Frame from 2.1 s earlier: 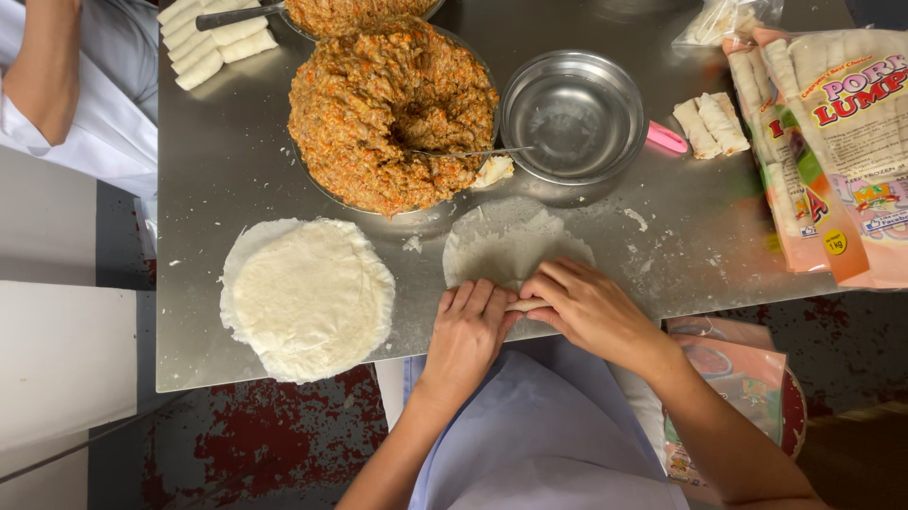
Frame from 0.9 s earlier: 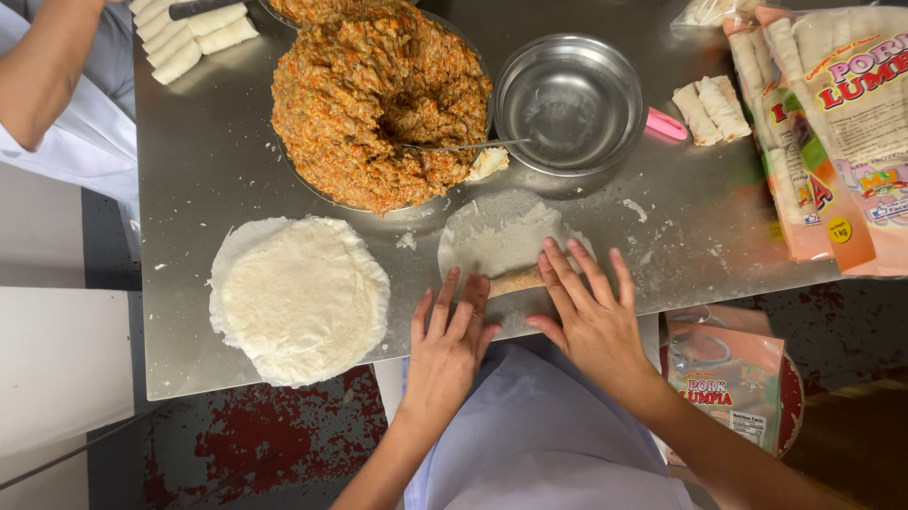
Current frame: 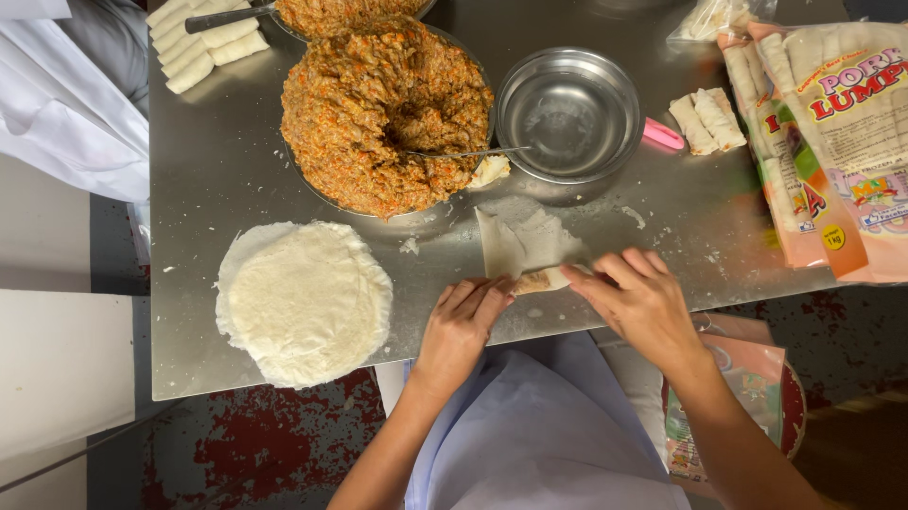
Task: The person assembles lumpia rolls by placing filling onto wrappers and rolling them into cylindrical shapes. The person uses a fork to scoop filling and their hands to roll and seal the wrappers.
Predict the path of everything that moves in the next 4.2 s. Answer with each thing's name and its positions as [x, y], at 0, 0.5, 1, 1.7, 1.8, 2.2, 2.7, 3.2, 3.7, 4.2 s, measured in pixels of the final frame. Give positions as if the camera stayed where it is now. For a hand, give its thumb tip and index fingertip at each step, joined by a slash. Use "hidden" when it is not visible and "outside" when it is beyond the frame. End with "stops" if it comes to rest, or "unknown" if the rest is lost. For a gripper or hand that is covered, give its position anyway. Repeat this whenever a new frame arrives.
lumpia wrapper with filling (roll): [525, 266] [515, 268] [513, 274] [509, 258] [508, 254] [504, 247] [503, 223] [493, 210] [633, 252] [692, 236]
left hand: [506, 303]/[509, 280] [519, 309]/[516, 268] [511, 303]/[506, 271] [499, 278]/[497, 259] [496, 268]/[496, 255] [499, 260]/[493, 236] [484, 240]/[483, 216] [471, 229]/[475, 201] [386, 289]/[359, 262] [301, 287]/[301, 284]
right hand: [579, 291]/[561, 268] [532, 300]/[532, 272] [526, 297]/[521, 275] [525, 273]/[526, 252] [525, 262]/[523, 247] [520, 249]/[518, 233] [523, 224]/[512, 210] [505, 219]/[499, 194] [638, 271]/[647, 251] [648, 266]/[670, 243]

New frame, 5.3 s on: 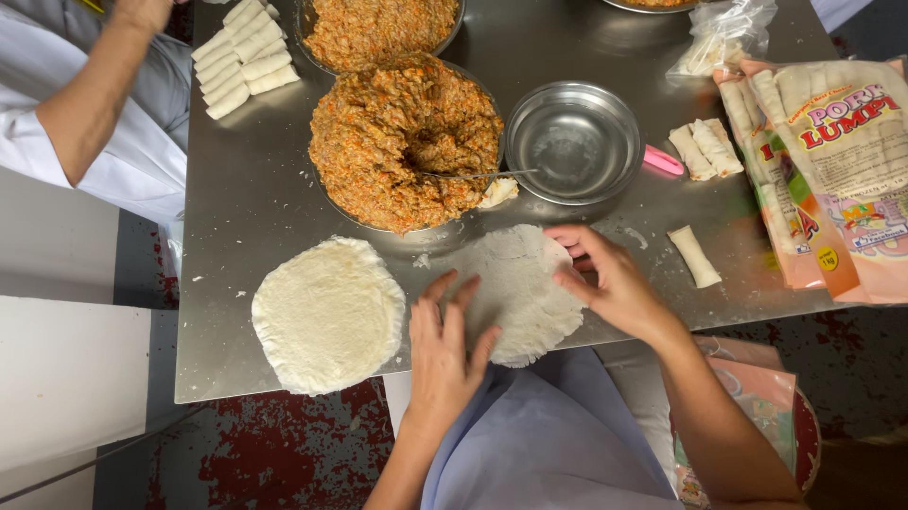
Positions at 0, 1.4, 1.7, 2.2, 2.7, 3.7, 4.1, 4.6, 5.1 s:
lumpia wrapper with filling (roll): [511, 293] [582, 329] [524, 270] [516, 297] [522, 293] [520, 296] [517, 298] [518, 294] [516, 288]
metal fork: [478, 174] [478, 174] [478, 174] [478, 174] [478, 174] [478, 174] [478, 174] [478, 174] [468, 144]
left hand: [495, 332]/[477, 287] [551, 330]/[537, 297] [494, 302]/[493, 292] [502, 369]/[506, 350] [475, 332]/[470, 311] [467, 298]/[456, 264] [458, 297]/[451, 264] stops
right hand: [557, 271]/[552, 235] [576, 293]/[596, 301] [587, 271]/[582, 249] [586, 327]/[573, 312] [542, 210]/[553, 170] [481, 311]/[487, 239] [482, 318]/[485, 248] [560, 242]/[563, 199] [497, 151]/[487, 138]

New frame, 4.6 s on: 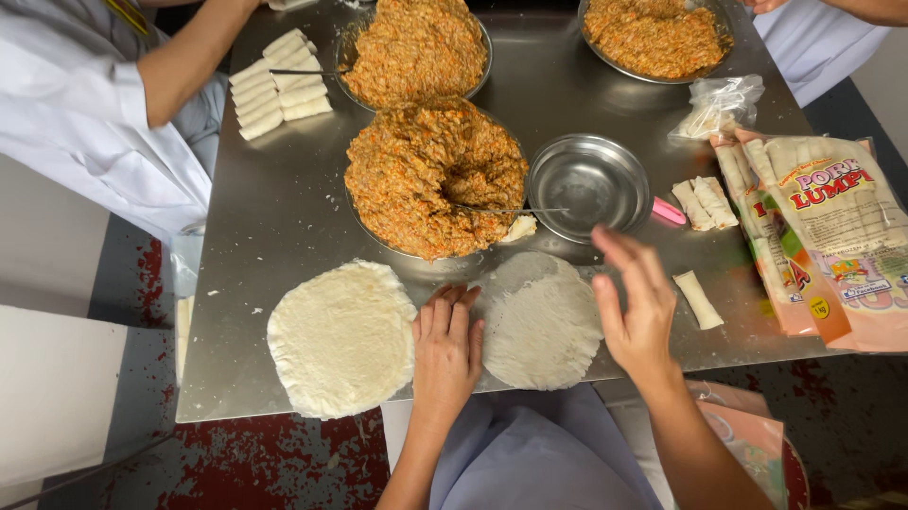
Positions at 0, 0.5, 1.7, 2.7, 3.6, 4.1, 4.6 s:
metal fork: [514, 211] [500, 176] [506, 182] [629, 332] [610, 332] [491, 209] [511, 212]
left hand: [481, 321]/[474, 287] [477, 319]/[471, 290] [477, 313]/[474, 291] [539, 399]/[536, 382] [535, 391]/[537, 378] [536, 361]/[531, 355] [530, 318]/[525, 300]
right hand: [584, 273]/[588, 233] [527, 184]/[518, 172] [512, 185]/[518, 182] [652, 339]/[649, 327] [644, 335]/[643, 324] [504, 214]/[492, 200] [556, 345]/[547, 317]

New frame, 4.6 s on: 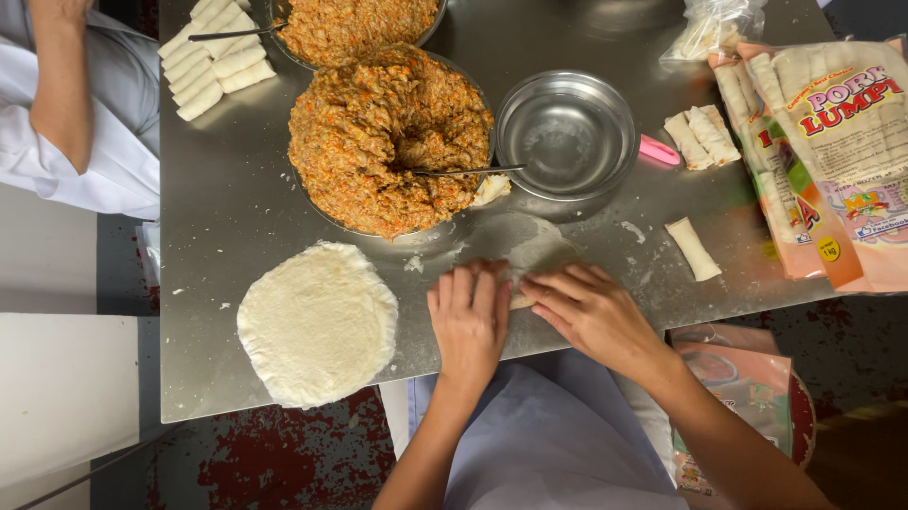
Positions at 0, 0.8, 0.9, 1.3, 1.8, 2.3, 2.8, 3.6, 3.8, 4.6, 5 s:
left hand: [506, 283]/[500, 265] [512, 316]/[503, 300] [511, 310]/[505, 296] [499, 350]/[483, 308] [471, 333]/[467, 309] [502, 328]/[515, 308] [520, 327]/[515, 295] [496, 323]/[510, 288] [497, 323]/[512, 287] [506, 319]/[505, 292] [505, 305]/[503, 289]
right hand: [535, 310]/[524, 281] [523, 321]/[523, 300] [522, 319]/[522, 300] [534, 338]/[542, 288] [576, 312]/[561, 287] [538, 314]/[532, 293] [534, 305]/[533, 298] [545, 202]/[548, 170] [542, 226]/[537, 178] [505, 315]/[477, 252] [527, 304]/[526, 288]

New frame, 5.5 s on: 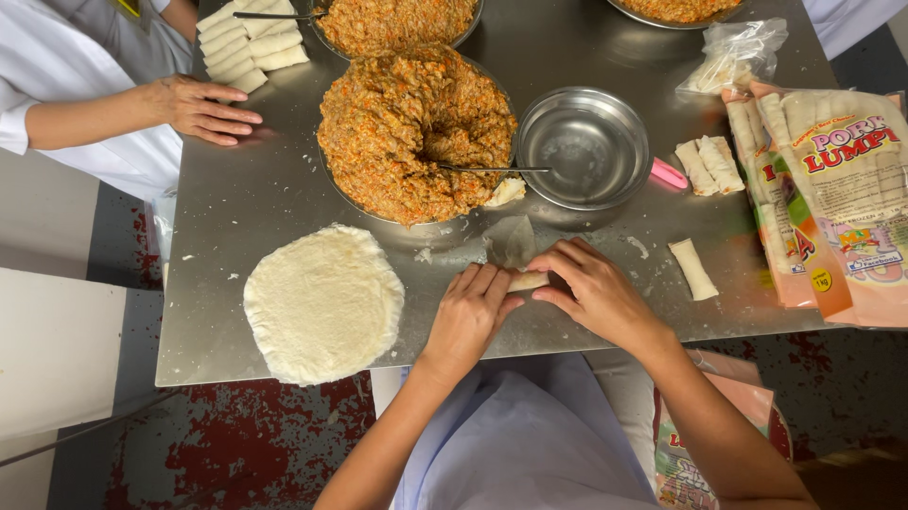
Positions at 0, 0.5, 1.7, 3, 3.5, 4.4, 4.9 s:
lumpia wrapper with filling (roll): [522, 275] [522, 263] [507, 238] [537, 315] [677, 273] stops
stack of round lumpia wrappers: [324, 305] [324, 305] [324, 305] [324, 305] [324, 305] [328, 286] [330, 309]
left hand: [517, 297]/[510, 279] [499, 272]/[507, 251] [505, 257]/[502, 233] [536, 327]/[520, 291] [559, 331]/[562, 299] [291, 288]/[264, 279] [283, 301]/[252, 304]
right hand: [532, 294]/[538, 270] [534, 257]/[530, 250] [534, 247]/[526, 230] [553, 322]/[565, 305] [678, 285]/[735, 258] [615, 317]/[632, 285] [550, 310]/[547, 293]

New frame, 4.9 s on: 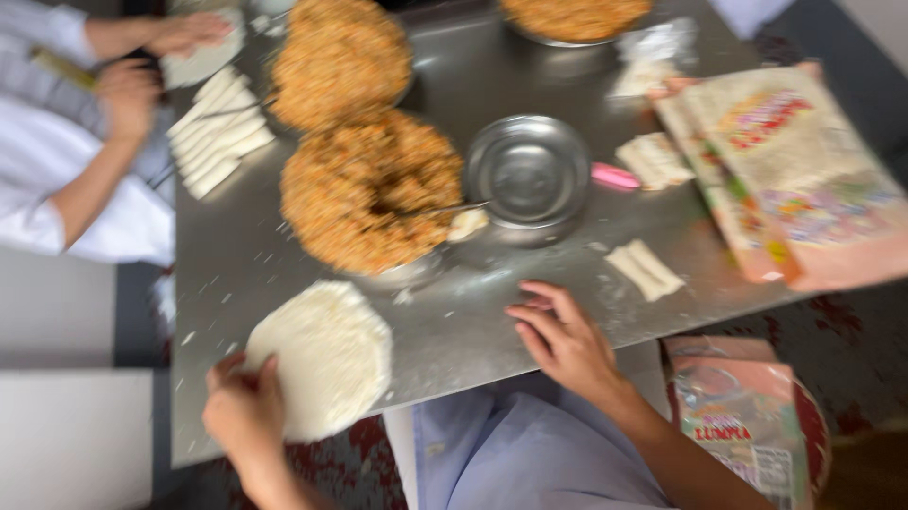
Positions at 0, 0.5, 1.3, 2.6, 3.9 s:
stack of round lumpia wrappers: [318, 358] [334, 350] [407, 353] [407, 382] [289, 352]
thin layer of round lumpia wrappers: hidden hidden hidden [450, 346] [667, 255]
left hand: [275, 358]/[246, 365] [274, 338]/[252, 352] [407, 398]/[385, 350] [375, 374]/[372, 371] [262, 373]/[244, 346]
right hand: [518, 326]/[512, 311] [522, 325]/[514, 315] [410, 397]/[408, 371] [457, 329]/[464, 320] [649, 246]/[657, 223]

